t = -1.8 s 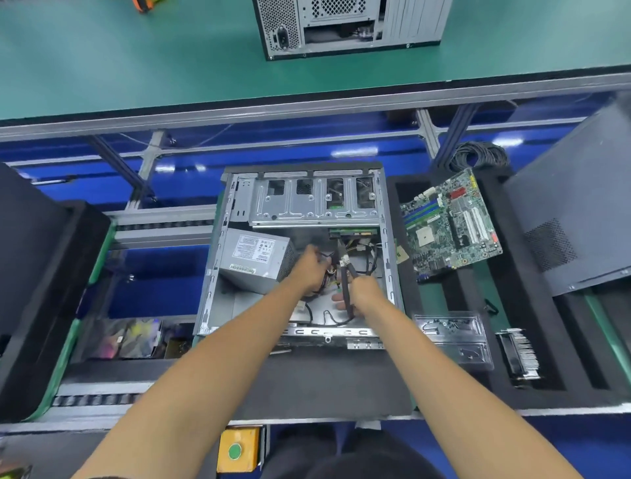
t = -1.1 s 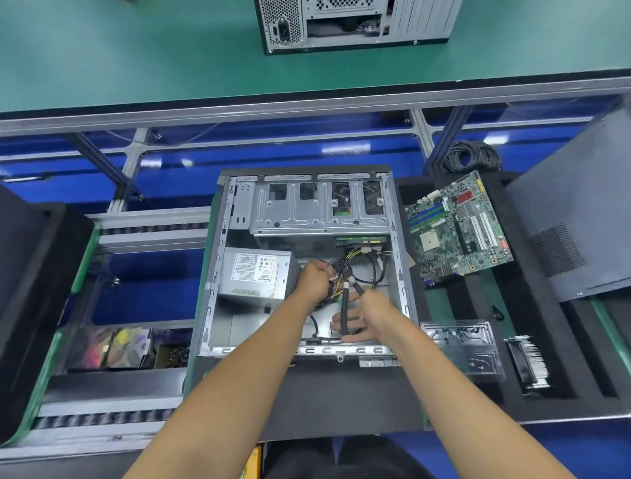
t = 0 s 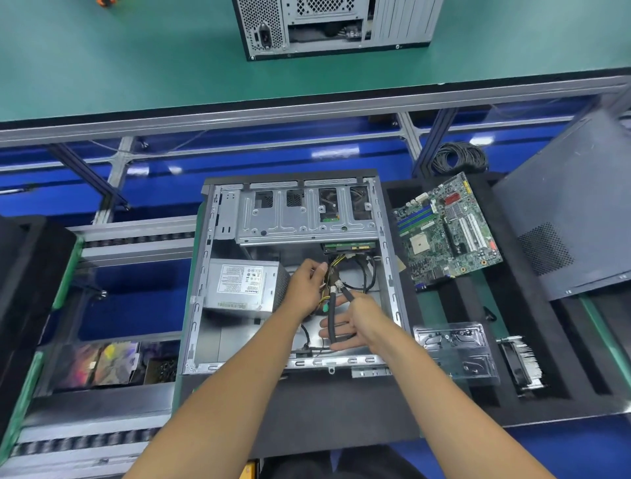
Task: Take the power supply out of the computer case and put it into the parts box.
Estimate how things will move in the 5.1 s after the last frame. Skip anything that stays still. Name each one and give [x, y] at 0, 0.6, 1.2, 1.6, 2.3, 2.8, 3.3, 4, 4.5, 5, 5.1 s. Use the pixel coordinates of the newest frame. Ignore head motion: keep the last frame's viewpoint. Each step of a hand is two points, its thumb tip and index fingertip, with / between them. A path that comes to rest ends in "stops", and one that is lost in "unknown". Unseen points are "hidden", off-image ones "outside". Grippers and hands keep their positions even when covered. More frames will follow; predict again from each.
left hand: [323, 264]/[323, 273] [324, 266]/[325, 271] [325, 270]/[324, 268] [323, 272]/[322, 269] [318, 273]/[319, 267] [319, 272]/[319, 266] [313, 276]/[326, 267] [321, 269]/[322, 267] stops

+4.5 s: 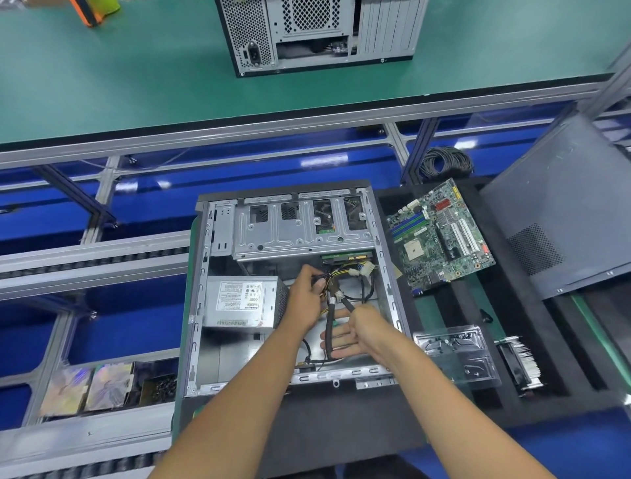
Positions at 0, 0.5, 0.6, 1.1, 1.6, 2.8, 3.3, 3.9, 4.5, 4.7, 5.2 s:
black-handled cutting pliers: [335, 311] [338, 310] [339, 309] [339, 309] [345, 306] [358, 284] [369, 279] [350, 289] [363, 276] [364, 278] [431, 235]
black data cable: [319, 279] [320, 279] [320, 279] [322, 278] [321, 276] [317, 306] [313, 243] [335, 175] [354, 149] [349, 168] [395, 179]
left hand: [318, 279]/[320, 277] [319, 280]/[322, 277] [317, 282]/[322, 277] [314, 283]/[321, 278] [317, 279]/[317, 276] [310, 270]/[305, 278] [279, 205]/[274, 200] [272, 128]/[280, 140] [334, 173]/[327, 150] [331, 172]/[336, 172] [377, 186]/[401, 183]
right hand: [353, 329]/[329, 324] [352, 323]/[330, 321] [349, 318]/[328, 319] [349, 326]/[331, 323] [355, 323]/[333, 323] [351, 301]/[337, 293] [362, 298]/[351, 288] [344, 296]/[341, 295] [352, 292]/[350, 289] [354, 296]/[351, 287] [406, 240]/[408, 231]

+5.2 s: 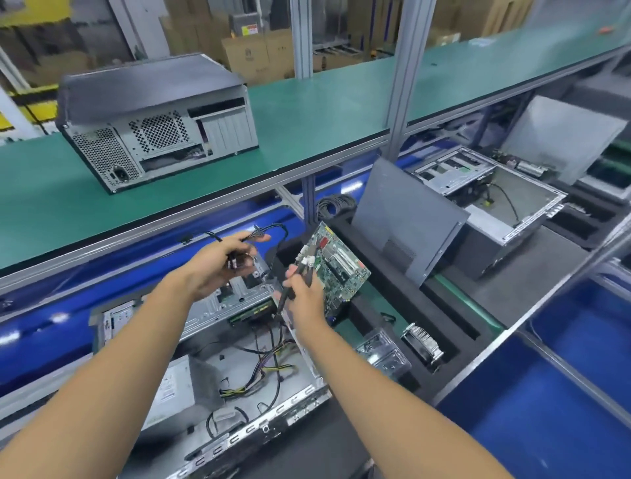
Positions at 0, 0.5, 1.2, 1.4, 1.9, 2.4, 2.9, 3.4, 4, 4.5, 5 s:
black-handled cutting pliers: [303, 270] [306, 250] [300, 272] [294, 271] [381, 248] [408, 273] [397, 272] [291, 296] [288, 311] [302, 307] [311, 307]
black data cable: [248, 240] [265, 264] [185, 253] [199, 232] [349, 265] [384, 313] [386, 303] [388, 314] stops
grey power supply with wires: [177, 397] [177, 397] [177, 397] [177, 397] [177, 397] [177, 397] [177, 397] [168, 392] [193, 366] [136, 304] [108, 242]
left hand: [247, 248]/[265, 240] [287, 254]/[291, 268] [202, 256]/[209, 261] [214, 232]/[224, 234] [363, 244]/[367, 257] [390, 273]/[384, 302] [388, 293]/[384, 289] [216, 370]/[202, 325] [195, 401]/[187, 332] [157, 312]/[171, 232] [130, 226]/[140, 160]
right hand: [286, 280]/[286, 273] [291, 265]/[291, 260] [289, 284]/[293, 280] [285, 278]/[286, 279] [378, 259]/[376, 258] [414, 287]/[404, 285] [403, 289]/[396, 285] [288, 305]/[294, 302] [286, 319]/[292, 315] [297, 317]/[300, 317] [305, 314]/[306, 314]

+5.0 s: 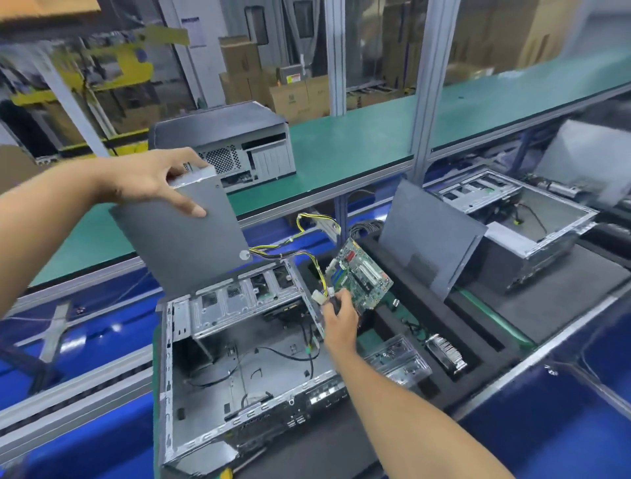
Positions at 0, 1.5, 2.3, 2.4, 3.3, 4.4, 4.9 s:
black-handled cutting pliers: [334, 301] [398, 280] [395, 285] stops
grey power supply with wires: [184, 233] [383, 218] [379, 240] [376, 240] [374, 256] [369, 256] [365, 254]
left hand: [205, 215]/[212, 173] [374, 201]/[338, 225] [381, 226]/[350, 233] [381, 227]/[352, 232] [386, 248]/[362, 242] [385, 268]/[382, 254] [387, 269]/[381, 255]
right hand: [328, 307]/[329, 307] [396, 299]/[390, 280] [387, 304]/[395, 291] [386, 303]/[396, 289] [385, 301]/[388, 289] stops

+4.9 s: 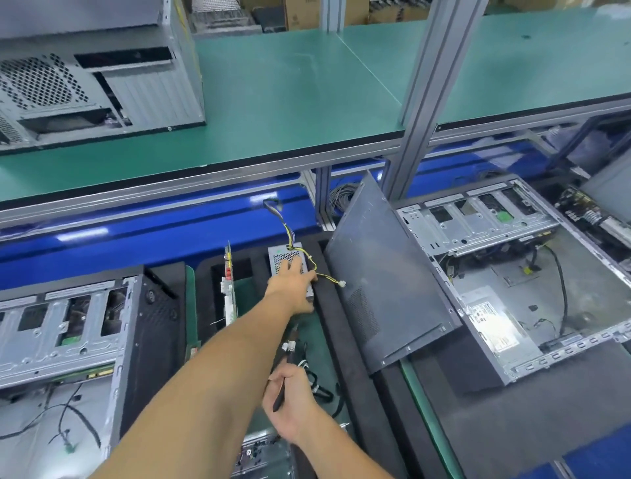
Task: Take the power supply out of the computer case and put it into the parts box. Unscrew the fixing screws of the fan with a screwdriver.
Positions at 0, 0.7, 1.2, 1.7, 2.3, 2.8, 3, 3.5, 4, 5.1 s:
black-handled cutting pliers: [289, 360] [221, 307] outside outside outside stops
left hand: [311, 307]/[312, 280] [153, 308]/[157, 311] outside outside outside outside outside outside outside outside
right hand: [269, 385]/[273, 369] [218, 321]/[217, 322] outside outside outside outside outside outside outside outside

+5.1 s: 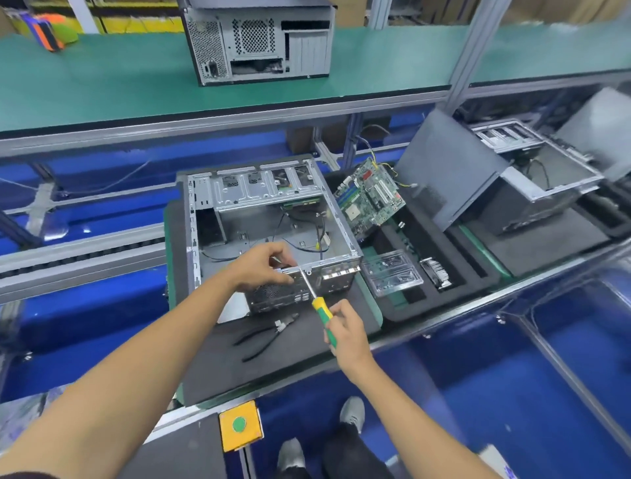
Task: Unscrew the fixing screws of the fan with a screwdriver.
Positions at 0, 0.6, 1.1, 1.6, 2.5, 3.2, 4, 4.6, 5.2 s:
green and yellow screwdriver: [322, 310] [317, 323] [316, 322] stops
left hand: [292, 282]/[292, 268] [295, 285]/[298, 268] [297, 289]/[298, 273] [298, 288]/[297, 273] [298, 287]/[297, 273] [298, 286]/[298, 277] [296, 288]/[298, 280] stops
right hand: [332, 323]/[331, 322] [329, 335]/[328, 336] [327, 334]/[326, 334] [326, 334]/[327, 334] [327, 336]/[329, 334] [327, 335]/[330, 336] [316, 347]/[317, 329] [323, 325]/[325, 331] [317, 332]/[325, 332]

